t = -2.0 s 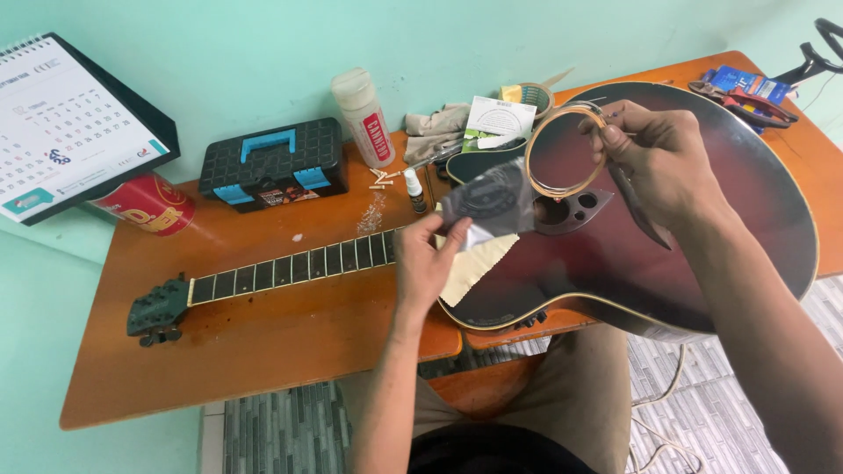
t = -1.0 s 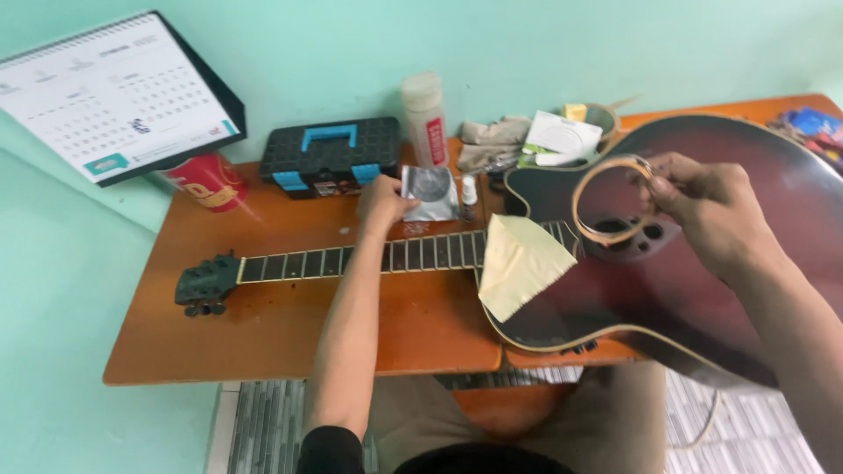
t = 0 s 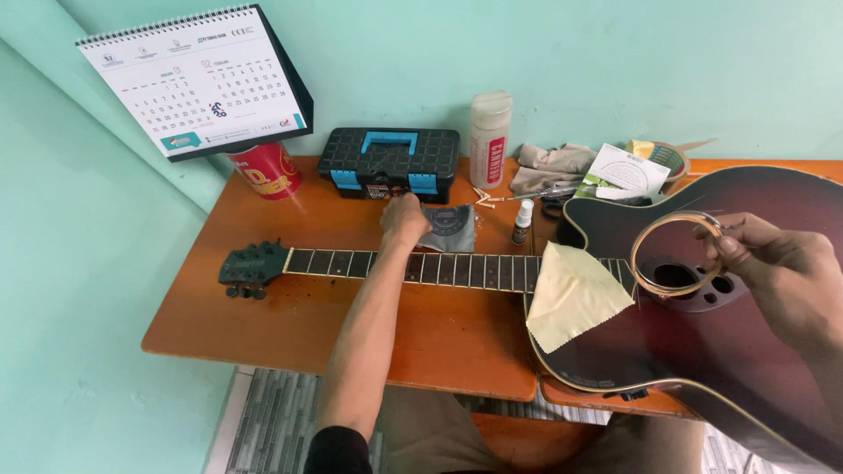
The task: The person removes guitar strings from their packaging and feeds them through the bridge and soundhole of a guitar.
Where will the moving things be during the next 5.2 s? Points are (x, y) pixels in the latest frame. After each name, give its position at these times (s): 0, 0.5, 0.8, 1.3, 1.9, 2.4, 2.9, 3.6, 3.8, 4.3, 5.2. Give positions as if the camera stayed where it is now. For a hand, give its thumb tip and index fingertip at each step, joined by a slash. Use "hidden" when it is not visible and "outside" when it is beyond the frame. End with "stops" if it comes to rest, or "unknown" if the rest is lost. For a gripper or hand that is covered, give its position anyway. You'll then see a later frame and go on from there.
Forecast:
yellow cleaning cloth: (573, 295) (583, 297) (578, 281) (607, 219) (651, 169) (660, 173) (654, 178) stops
thick bronze string coil: (676, 254) (692, 253) (707, 267) (711, 269) (699, 267) (694, 265) (656, 289) (625, 300) (620, 297) (614, 297) (613, 296)
left hand: (429, 228)/(419, 218) (571, 322)/(583, 265) (550, 306)/(583, 291) (598, 216)/(608, 209) (641, 165)/(655, 159) (652, 171)/(679, 157) (622, 294)/(626, 272) (592, 292)/(607, 284) (588, 290)/(600, 282) (591, 292)/(593, 283) (583, 283)/(594, 280)
right hand: (717, 241)/(708, 263) (735, 240)/(724, 259) (751, 253)/(739, 277) (752, 254)/(745, 285) (740, 257)/(728, 278) (733, 249)/(717, 270) (683, 272)/(671, 287) (656, 312)/(651, 301) (663, 308)/(664, 299) (680, 299)/(677, 296) (700, 292)/(715, 263)

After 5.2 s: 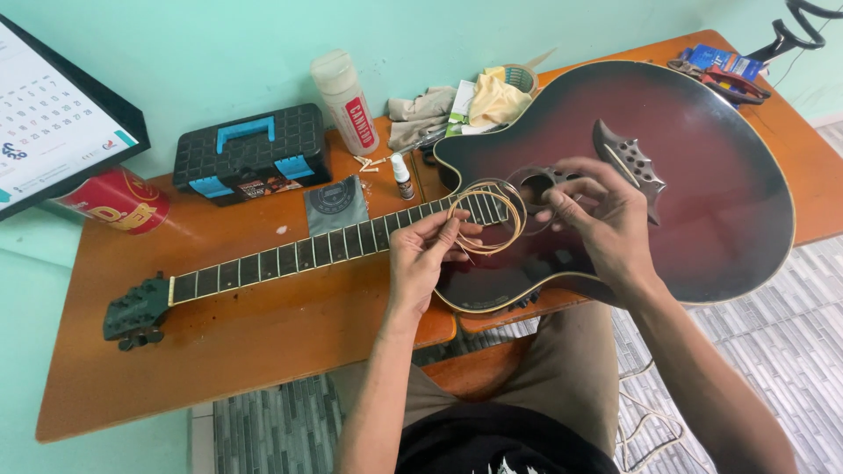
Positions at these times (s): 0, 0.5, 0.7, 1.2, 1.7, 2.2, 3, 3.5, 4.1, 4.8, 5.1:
thick bronze string coil: (486, 221) (498, 236) (497, 235) (488, 229) (471, 230) (465, 234) (479, 240) (475, 241) (448, 226) (411, 230) (419, 224)
thin silver string coil: (524, 205) (521, 223) (521, 227) (529, 234) (523, 238) (517, 241) stops
thin bronze guitar string: hidden hidden hidden hidden hidden hidden hidden hidden (497, 224) (512, 215) (516, 215)
left hand: (457, 218)/(468, 212) (469, 223)/(479, 213) (470, 225)/(478, 213) (462, 214)/(473, 209) (446, 217)/(455, 211) (439, 223)/(449, 216) (458, 228)/(459, 217) (453, 225)/(457, 218) (422, 216)/(435, 209) (383, 214)/(385, 207) (395, 212)/(397, 209)
right hand: (549, 193)/(555, 163) (544, 202)/(536, 207) (545, 202)/(537, 207) (529, 236)/(527, 222) (541, 220)/(539, 204) (538, 204)/(537, 192) (504, 235)/(504, 230) (500, 239)/(503, 214) (515, 210)/(518, 210) (529, 202)/(536, 196) (536, 200)/(540, 199)

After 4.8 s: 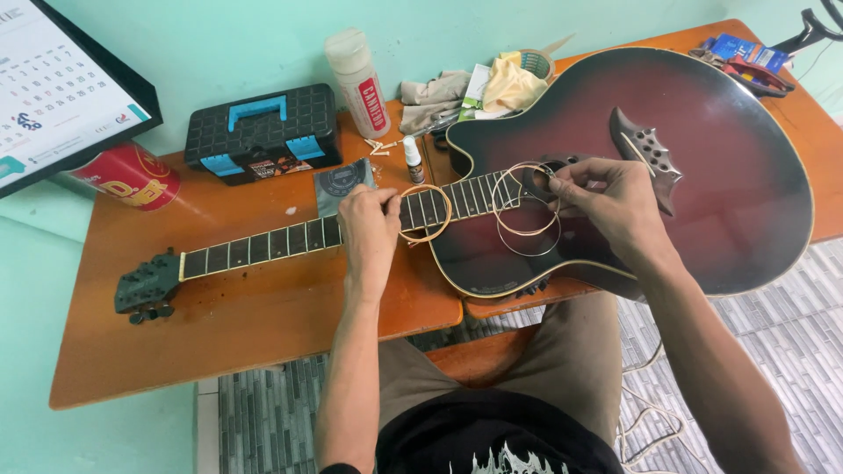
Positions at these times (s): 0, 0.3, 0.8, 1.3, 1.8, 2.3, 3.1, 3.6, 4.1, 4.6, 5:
thick bronze string coil: (421, 213) (430, 208) (450, 211) (492, 214) stops
thin silver string coil: (529, 226) (530, 227) (606, 233) (620, 225) stops
thin bronze guitar string: (526, 200) (530, 201) (593, 217) (594, 196) (547, 200) (549, 206) (550, 204) (544, 193) (544, 221) (539, 199) (535, 193)
left hand: (394, 197)/(397, 190) (407, 195)/(408, 192) (427, 191)/(427, 196) (480, 176)/(474, 170) (520, 193)/(525, 193) (517, 195)/(525, 191) (517, 194)/(522, 194) (523, 193)/(529, 194) (506, 187)/(515, 195) (503, 178)/(509, 188) (491, 177)/(501, 185)
right hand: (544, 187)/(551, 182) (551, 185)/(555, 185) (613, 198)/(615, 204) (615, 181)/(619, 184) (574, 185)/(581, 165) (583, 194)/(575, 196) (578, 204)/(568, 197) (574, 212)/(567, 207) (568, 200)/(561, 223) (576, 204)/(567, 208) (565, 218)/(557, 210)

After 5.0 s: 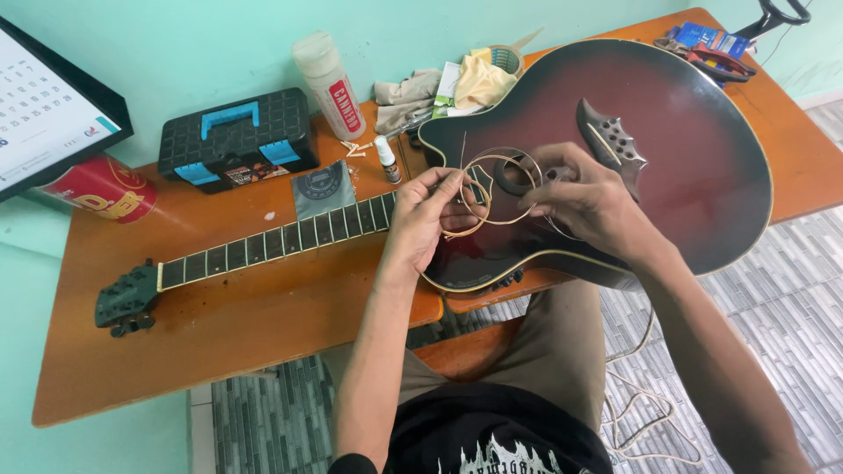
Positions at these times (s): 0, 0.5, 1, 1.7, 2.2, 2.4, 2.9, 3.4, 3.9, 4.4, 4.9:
thin bronze guitar string: (502, 186) (502, 183) (511, 159) (498, 176) (501, 172) (507, 182) (513, 190) (523, 200) (521, 183) (513, 186) (508, 173)
left hand: (459, 172)/(469, 179) (477, 182)/(491, 168) (493, 200)/(491, 175) (465, 173)/(472, 157) (465, 181)/(463, 169) (473, 187)/(469, 175) (475, 189)/(472, 177) (496, 189)/(492, 177) (500, 180)/(504, 182) (490, 184)/(493, 188) (463, 182)/(467, 184)
right hand: (531, 208)/(523, 200) (526, 188)/(528, 182) (542, 166)/(533, 168) (513, 212)/(505, 209) (522, 198)/(548, 127) (531, 172)/(530, 165) (544, 168)/(538, 172) (519, 209)/(540, 187) (512, 180)/(540, 176) (561, 142)/(562, 160) (623, 117)/(615, 130)

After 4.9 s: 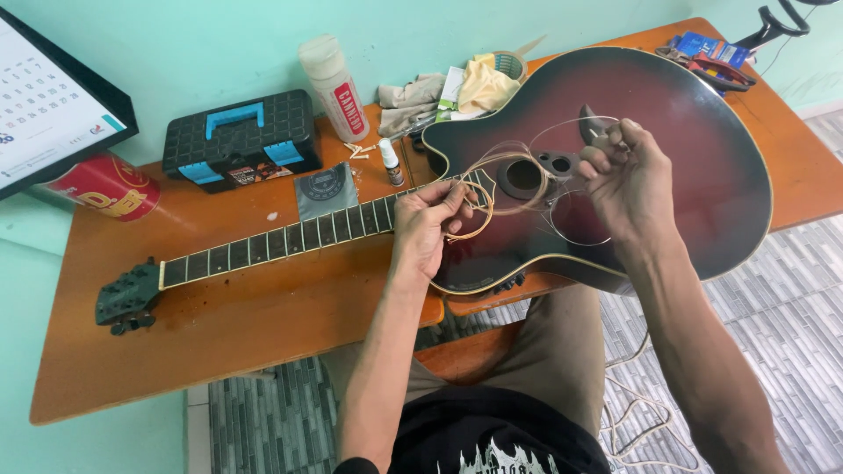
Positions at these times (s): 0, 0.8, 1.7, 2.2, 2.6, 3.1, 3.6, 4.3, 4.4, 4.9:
thin bronze guitar string: (511, 176) (498, 157) (512, 180) (522, 176) (522, 150) (514, 144) (516, 147) (513, 132) (512, 131) (506, 126)
left hand: (466, 184)/(470, 187) (464, 172)/(474, 170) (454, 180)/(461, 178) (472, 180)/(485, 186) (445, 178)/(457, 187) (460, 178)/(468, 185) (432, 160)/(442, 162) (407, 132)/(414, 133) (398, 125)/(406, 127) (407, 122)/(412, 120)
right hand: (625, 123)/(618, 136) (534, 201)/(528, 207) (569, 164)/(575, 165) (568, 165)/(563, 164) (605, 137)/(601, 141) (575, 146)/(573, 152) (599, 138)/(576, 143) (581, 107)/(576, 107) (579, 110)/(574, 111) (568, 118)/(571, 114)

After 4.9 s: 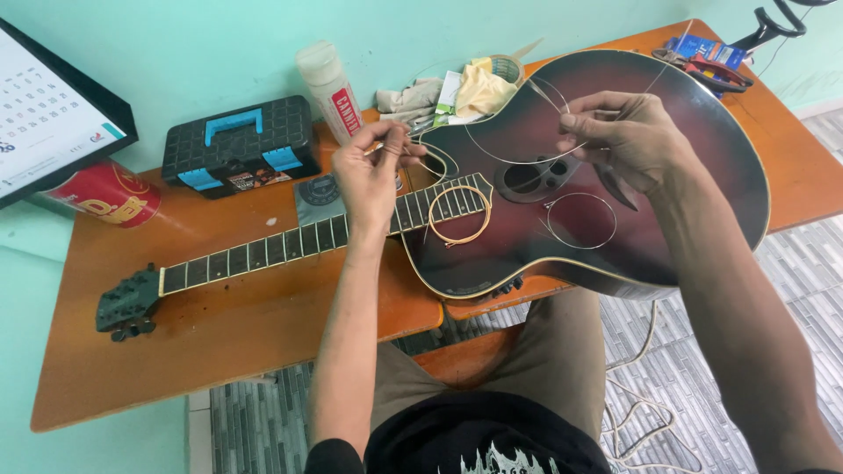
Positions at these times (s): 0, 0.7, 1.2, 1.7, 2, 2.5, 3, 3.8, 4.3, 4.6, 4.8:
thin bronze guitar string: (501, 132) (483, 101) (455, 128) (390, 109) (323, 147) (366, 152) (341, 155) (245, 144) (223, 163) (247, 187) (242, 191)
left hand: (402, 129)/(407, 126) (442, 136)/(448, 134) (357, 98)/(363, 89) (373, 91)/(374, 87) (381, 111)/(378, 111) (370, 149)/(348, 146) (368, 148)/(358, 147) (344, 147)/(346, 142) (333, 166)/(339, 156) (382, 194)/(386, 186) (373, 195)/(380, 191)
right hand: (563, 122)/(566, 119) (525, 134)/(536, 121) (570, 116)/(552, 96) (595, 184)/(580, 177) (628, 240)/(615, 210) (648, 264)/(633, 232) (652, 264)/(636, 240) (632, 258)/(620, 229) (628, 243)/(623, 234) (590, 264)/(585, 238) (581, 283)/(582, 252)

